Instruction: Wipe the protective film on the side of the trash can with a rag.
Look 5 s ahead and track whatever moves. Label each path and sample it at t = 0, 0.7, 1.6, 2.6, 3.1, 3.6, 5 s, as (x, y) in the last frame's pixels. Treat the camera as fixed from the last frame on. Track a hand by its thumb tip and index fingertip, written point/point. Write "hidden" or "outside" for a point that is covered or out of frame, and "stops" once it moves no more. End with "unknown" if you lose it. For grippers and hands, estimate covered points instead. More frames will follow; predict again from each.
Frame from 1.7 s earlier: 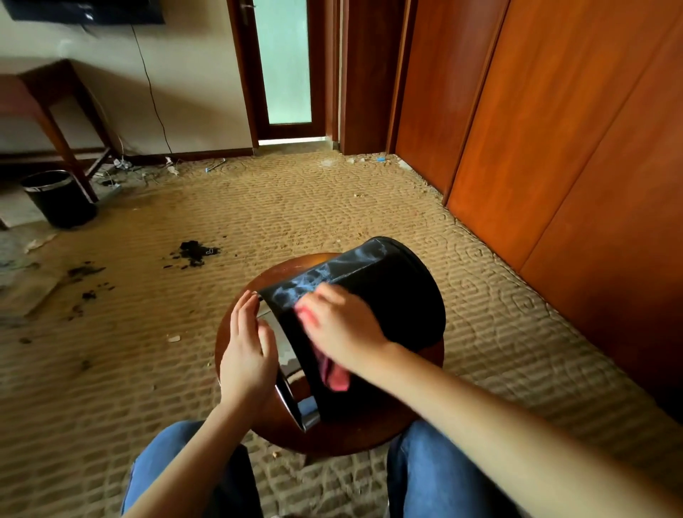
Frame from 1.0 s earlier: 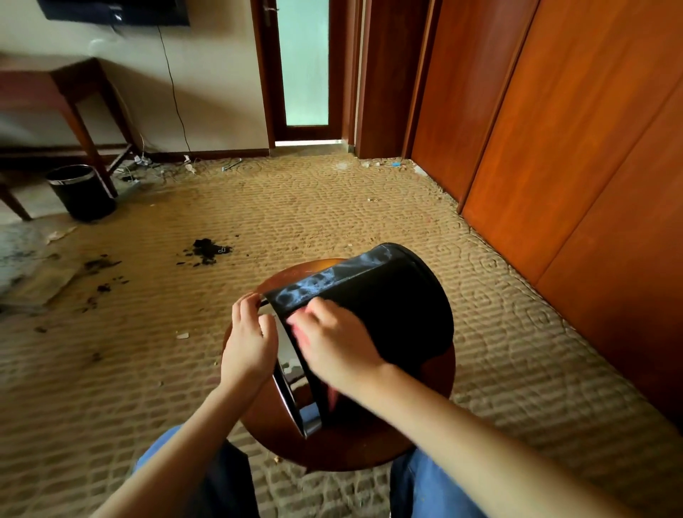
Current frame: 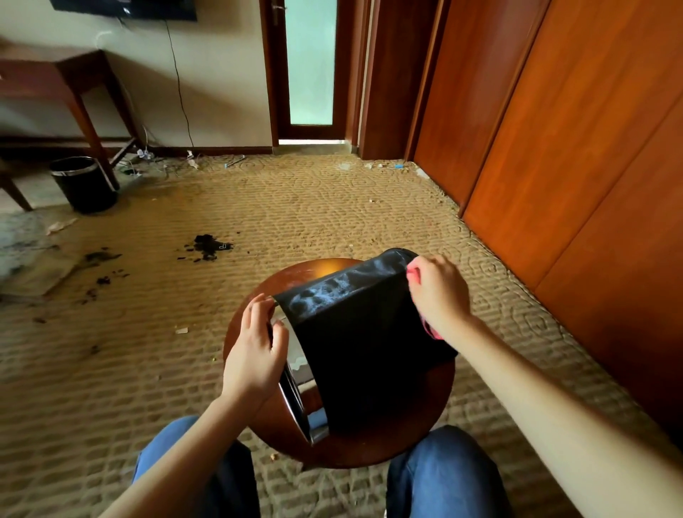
black trash can with chrome rim: (363, 340) (363, 342) (369, 341) (367, 339) (371, 343) (369, 343) (375, 352)
red rag: (418, 294) (404, 284) (292, 338) (317, 386) (312, 336) (323, 349) (315, 376)
left hand: (280, 319)/(277, 296) (280, 324)/(277, 299) (272, 322)/(276, 299) (274, 328)/(273, 300) (281, 333)/(278, 303) (279, 327)/(280, 300) (286, 338)/(285, 309)
right hand: (414, 269)/(412, 267) (410, 281)/(403, 274) (299, 334)/(294, 329) (304, 338)/(300, 333) (314, 363)/(312, 355) (321, 361)/(322, 363) (302, 306)/(301, 295)

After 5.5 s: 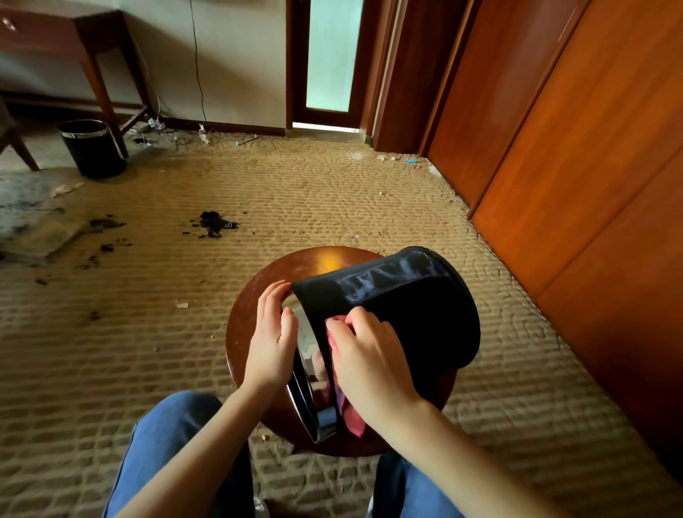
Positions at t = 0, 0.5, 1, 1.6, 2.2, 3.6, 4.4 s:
black trash can with chrome rim: (382, 336) (379, 340) (381, 340) (385, 340) (387, 342) (390, 345) (394, 349)
red rag: (344, 390) (446, 335) (426, 354) (386, 395) (330, 379) (361, 305) (344, 337)
left hand: (291, 308)/(290, 282) (294, 314)/(296, 285) (294, 312)/(294, 284) (291, 312)/(295, 286) (298, 315)/(296, 287) (297, 317)/(303, 294) (300, 319)/(297, 287)
right hand: (342, 348)/(340, 335) (454, 290)/(452, 285) (414, 308)/(408, 300) (372, 344)/(361, 323) (333, 356)/(317, 331) (365, 334)/(353, 301) (308, 292)/(306, 282)

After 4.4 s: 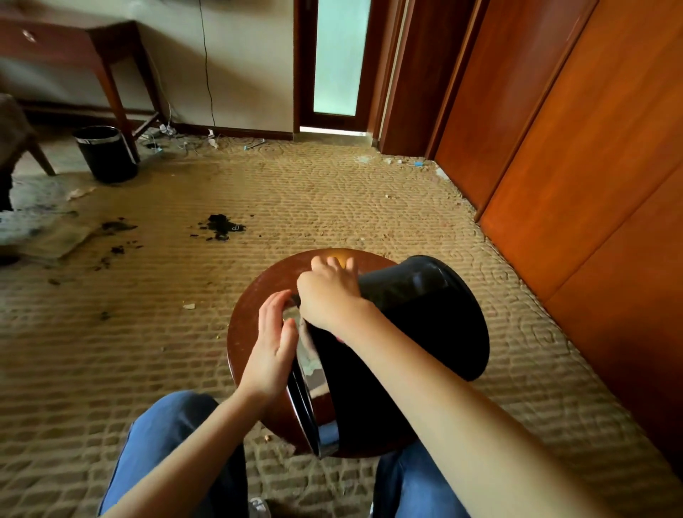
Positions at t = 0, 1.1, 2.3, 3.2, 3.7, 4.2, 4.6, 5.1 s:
red rag: (339, 339) hidden (353, 293) (370, 350) (375, 328) (374, 379) (386, 373) (402, 409)
left hand: (294, 319)/(293, 289) (295, 318)/(291, 293) (307, 325)/(290, 289) (300, 289)/(296, 279) (302, 294)/(297, 281) (302, 296)/(299, 283) (315, 313)/(303, 289) (321, 323)/(307, 302)
right hand: (304, 293)/(303, 283) (310, 319)/(304, 308) (355, 316)/(351, 300) (376, 372)/(361, 341) (379, 363)/(370, 334) (374, 329)/(368, 307) (364, 312)/(358, 294) (395, 345)/(384, 317)

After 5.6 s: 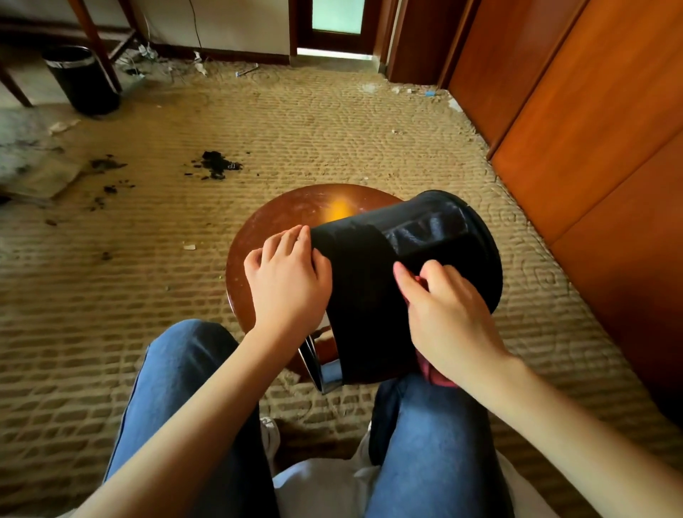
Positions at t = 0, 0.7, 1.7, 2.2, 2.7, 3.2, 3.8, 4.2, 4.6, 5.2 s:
red rag: (429, 361) (496, 293) (571, 230) (560, 228) (465, 244) (479, 272) (474, 270) (453, 223) (464, 296) (436, 257)
right hand: (425, 305)/(410, 268) (487, 246)/(470, 222) (608, 174)/(599, 154) (609, 148)/(621, 173) (460, 254)/(465, 246) (472, 269)/(474, 249) (474, 265)/(468, 261) (439, 191)/(427, 198) (459, 249)/(451, 256) (438, 251)/(428, 255)

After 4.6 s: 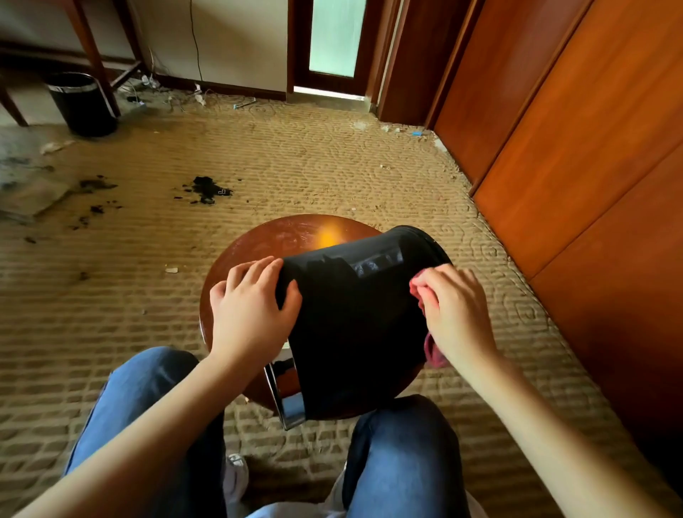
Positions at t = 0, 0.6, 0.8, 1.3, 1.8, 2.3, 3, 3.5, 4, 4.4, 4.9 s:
red rag: (429, 331) (402, 291) (419, 286) (394, 317) (390, 318) (410, 269) (383, 278) (427, 278) (275, 278) (383, 251) (363, 246)
left hand: (292, 278)/(279, 257) (292, 278)/(281, 255) (298, 289)/(284, 263) (287, 272)/(279, 249) (285, 275)/(280, 253) (292, 292)/(285, 268) (284, 276)/(282, 255) (281, 274)/(282, 252) (250, 274)/(249, 264) (250, 281)/(239, 265) (253, 283)/(270, 278)
right hand: (425, 285)/(417, 292) (404, 286)/(395, 289) (405, 243)/(393, 249) (394, 287)/(383, 287) (387, 268)/(377, 269) (416, 237)/(403, 234) (384, 241)/(374, 240) (423, 229)/(414, 230) (286, 288)/(275, 277) (386, 252)/(378, 244) (380, 246)/(358, 234)

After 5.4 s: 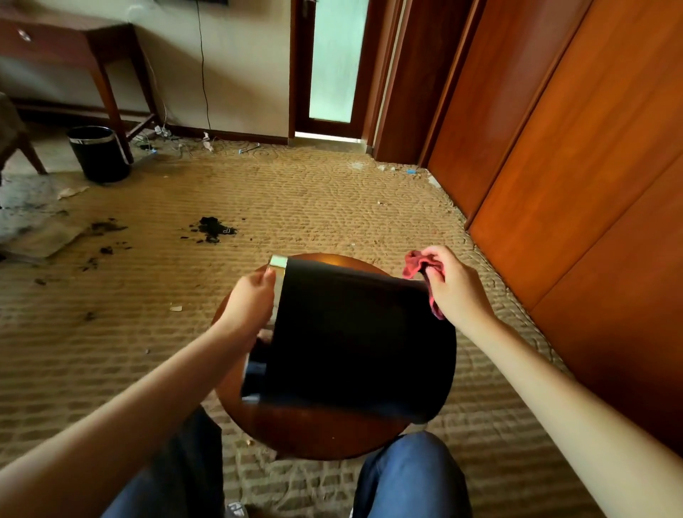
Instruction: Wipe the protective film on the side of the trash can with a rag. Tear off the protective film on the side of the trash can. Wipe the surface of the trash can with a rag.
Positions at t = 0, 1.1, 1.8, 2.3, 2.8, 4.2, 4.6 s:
black trash can with chrome rim: (354, 342) (320, 321) (315, 326) (299, 321) (300, 321) (294, 333) (288, 320)
red rag: (423, 272) (366, 346) (340, 389) (334, 383) (315, 328) (325, 360) (318, 389)
left hand: (270, 270)/(280, 291) (313, 195)/(301, 222) (302, 199)/(288, 227) (281, 200)/(251, 229) (295, 205)/(299, 209) (292, 226)/(289, 218) (271, 214)/(269, 210)
right hand: (430, 266)/(420, 254) (364, 367)/(351, 356) (335, 398)/(320, 392) (327, 384)/(317, 373) (313, 323)/(304, 312) (330, 360)/(316, 352) (329, 391)/(304, 381)

